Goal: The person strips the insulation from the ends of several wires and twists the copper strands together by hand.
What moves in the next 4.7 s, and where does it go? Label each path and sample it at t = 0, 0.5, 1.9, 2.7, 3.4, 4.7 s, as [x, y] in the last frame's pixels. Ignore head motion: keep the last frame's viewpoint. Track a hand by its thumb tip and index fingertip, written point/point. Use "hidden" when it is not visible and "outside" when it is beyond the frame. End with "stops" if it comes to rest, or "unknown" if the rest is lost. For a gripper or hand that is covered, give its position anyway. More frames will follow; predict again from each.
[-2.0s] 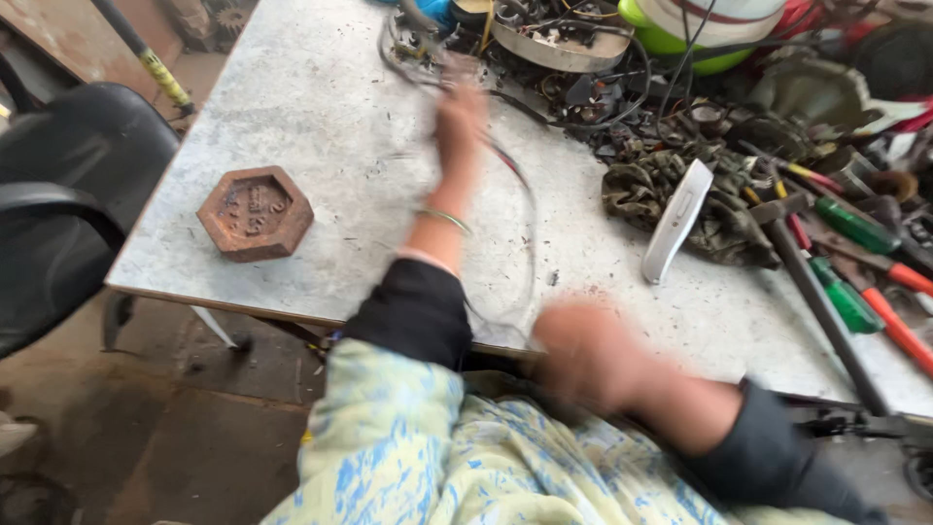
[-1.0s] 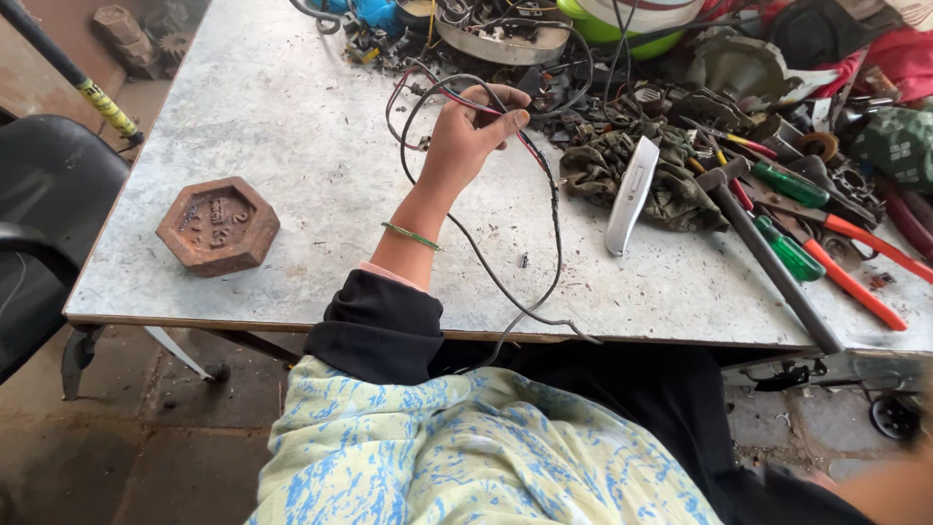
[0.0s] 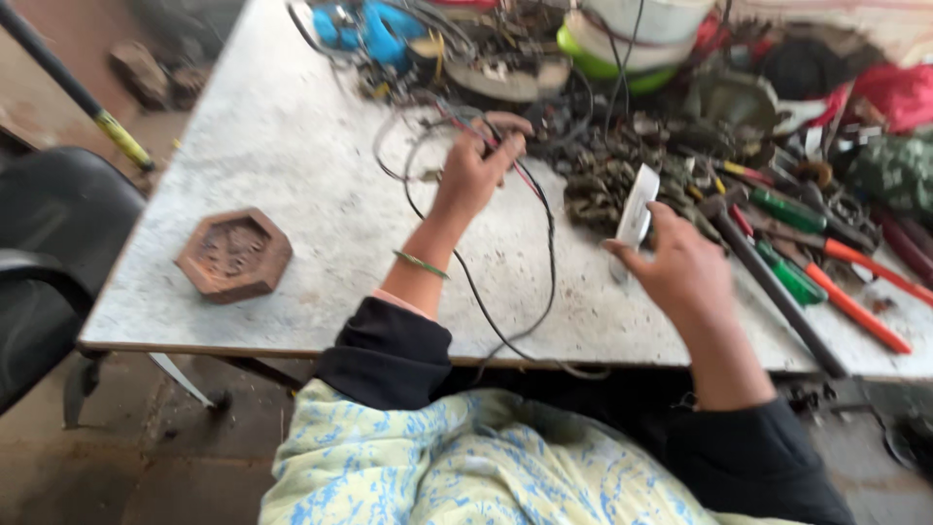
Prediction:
black cable with colored inner wires: [536, 187] [530, 191] [513, 202] [499, 228] [497, 227] [508, 210]
white utility knife: [636, 213] [668, 230] [583, 243] [510, 251] [495, 254] [573, 221]
left hand: [521, 138]/[525, 131] [515, 145]/[521, 125] [513, 159]/[509, 155] [493, 139]/[499, 178] [476, 141]/[493, 175] [447, 119]/[471, 164]
right hand: [610, 252]/[654, 209] [693, 233]/[673, 188] [591, 239]/[582, 206] [522, 244]/[522, 211] [512, 241]/[512, 219] [568, 218]/[564, 194]

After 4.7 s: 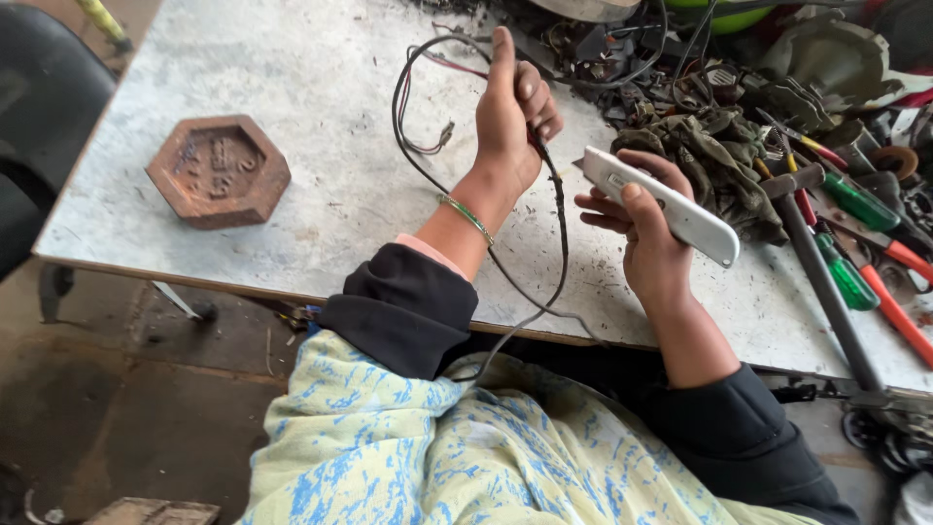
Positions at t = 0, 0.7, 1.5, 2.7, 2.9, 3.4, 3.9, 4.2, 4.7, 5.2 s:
black cable with colored inner wires: [551, 165] [552, 176] [537, 189] [606, 162] [608, 150] [615, 153] [646, 123] [651, 124] [674, 124] [664, 118]
white utility knife: [657, 204] [670, 232] [659, 247] [720, 173] [765, 113] stops
left hand: [496, 36]/[516, 100] [509, 42]/[527, 113] [487, 37]/[513, 96] [601, 84]/[609, 71] [595, 74]/[596, 43] [582, 88]/[607, 21] [582, 97]/[600, 57] [583, 97]/[599, 55] [566, 123]/[583, 78] [483, 20]/outside
right hand: [628, 187]/[623, 154] [605, 212]/[600, 185] [583, 227]/[572, 205] [674, 138]/[665, 116] [607, 154]/[599, 141] [635, 157]/[613, 136] [656, 125]/[650, 113] [662, 125]/[658, 114] [693, 109]/[693, 105] [688, 111]/[684, 110]

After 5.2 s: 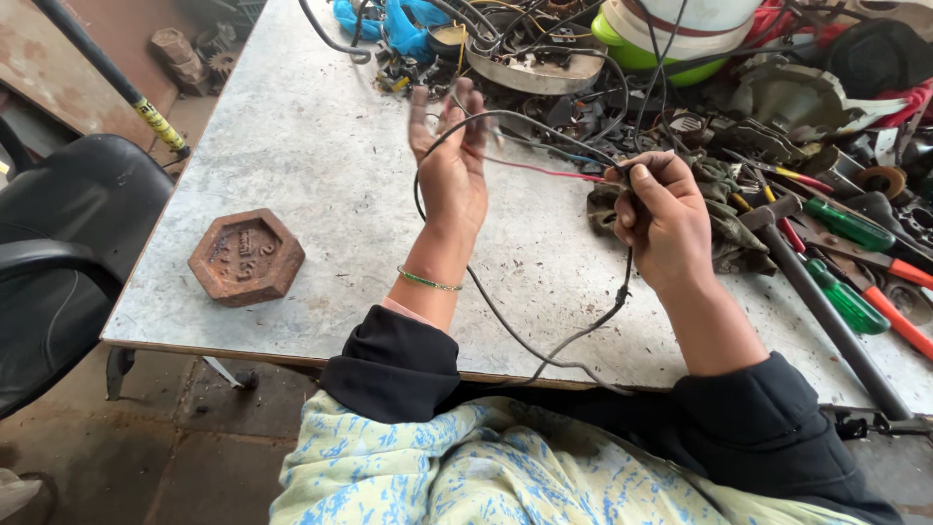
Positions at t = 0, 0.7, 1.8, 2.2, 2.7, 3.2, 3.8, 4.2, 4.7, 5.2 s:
black cable with colored inner wires: [624, 175] [604, 215] [527, 161] [550, 183] [568, 173] [565, 183] [548, 185] [545, 189] [564, 196] [580, 206]
left hand: [456, 115]/[425, 92] [517, 128]/[533, 103] [418, 87]/[443, 90] [465, 92]/[489, 97] [556, 148]/[561, 148] [552, 138]/[554, 140] [495, 111]/[505, 118] [501, 109]/[515, 110] [540, 133]/[559, 134] [570, 201]/[557, 96]
right hand: [642, 168]/[638, 167] [640, 175]/[610, 164] [715, 65]/[714, 57] [548, 207]/[575, 180] [569, 185]/[576, 168] [564, 199]/[568, 197] [582, 239]/[591, 233] [873, 178]/[863, 173] outside [843, 338]/[846, 314]

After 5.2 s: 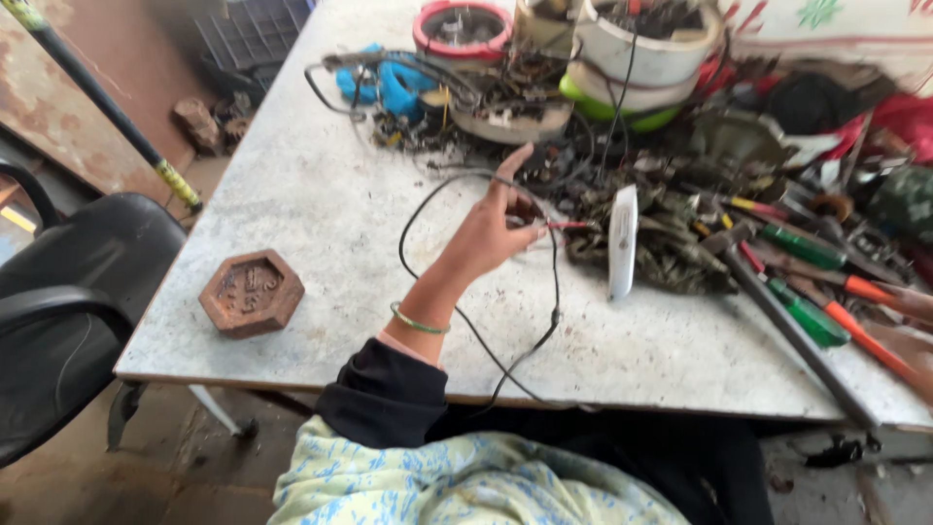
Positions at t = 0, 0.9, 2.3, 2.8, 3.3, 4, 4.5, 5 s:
black cable with colored inner wires: [553, 238] [551, 239] [534, 231] [534, 234] [532, 248] stops
white utility knife: [622, 244] [622, 244] [663, 201] [727, 159] [620, 227] [586, 250] [570, 250] [567, 247]
left hand: [544, 234]/[527, 145] [539, 218]/[548, 187] [516, 200]/[518, 195] [511, 196]/[510, 198] [515, 217]/[510, 218] stops
right hand: [805, 356]/[808, 333] [558, 245]/[551, 229] [669, 188]/[666, 163] [727, 169]/[721, 104] [584, 238]/[592, 229] [546, 245]/[549, 226] [533, 250]/[531, 233] [530, 248]/[529, 234]

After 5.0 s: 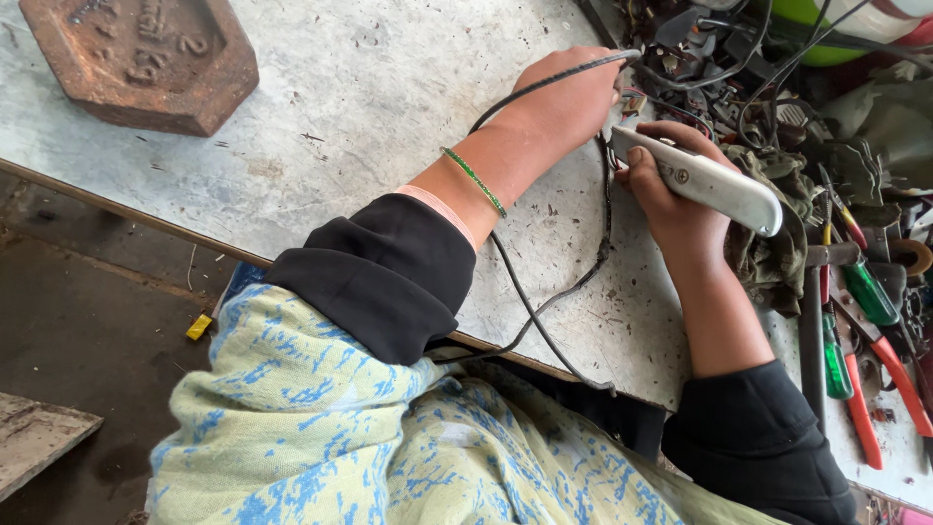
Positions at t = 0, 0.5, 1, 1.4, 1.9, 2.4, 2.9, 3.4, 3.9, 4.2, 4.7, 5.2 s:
black cable with colored inner wires: [605, 153] [607, 157] [604, 161] [611, 149] [612, 150] [605, 147] [610, 145] [613, 128] [624, 135] [632, 135] [617, 138] [619, 143]
white utility knife: [697, 179] [699, 180] [697, 187] [710, 185] [720, 175] [694, 173] [701, 167] [736, 158] [769, 148] [761, 148] [746, 147] [737, 146]
left hand: [611, 90]/[609, 85] [613, 87]/[614, 82] [613, 91]/[611, 85] [624, 81]/[614, 73] [625, 87]/[618, 79] [619, 85]/[613, 79] [624, 75]/[615, 68] [631, 55]/[616, 49] [650, 64]/[642, 70] [662, 65]/[650, 66] [641, 77]/[632, 74] [645, 79]/[628, 77]
right hand: [634, 152]/[642, 130] [636, 153]/[641, 131] [638, 160]/[641, 138] [645, 155]/[658, 129] [660, 148]/[670, 126] [639, 144]/[650, 119] [645, 135]/[657, 111] [698, 136]/[707, 111] [757, 131]/[765, 107] [749, 142]/[753, 118] [729, 151]/[727, 121] [714, 147]/[707, 123]

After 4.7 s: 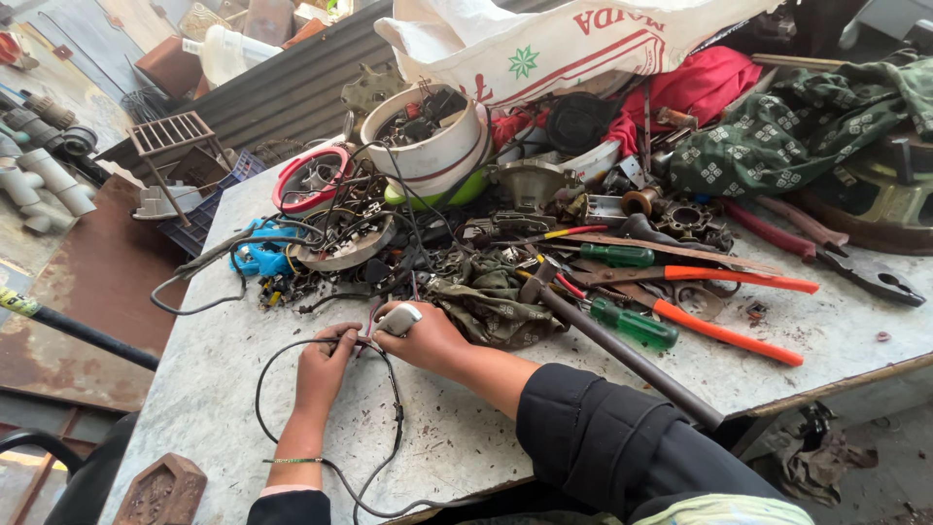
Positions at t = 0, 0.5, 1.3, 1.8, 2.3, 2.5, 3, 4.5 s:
white utility knife: [398, 319] [402, 318] [395, 321] [420, 328] [413, 332] [412, 335] [410, 335] [418, 341]
left hand: [353, 332]/[359, 328] [358, 329]/[363, 328] [356, 324]/[361, 318] [368, 332]/[371, 326] [367, 331]/[372, 329] [367, 331]/[370, 329] [366, 330]/[371, 326] [338, 316]/[344, 314]
right hand: [375, 339]/[378, 321] [373, 342]/[378, 326] [367, 347]/[367, 328] [387, 347]/[389, 332] [382, 349]/[385, 333] [384, 352]/[383, 335] [381, 352]/[382, 335] [390, 354]/[391, 335]

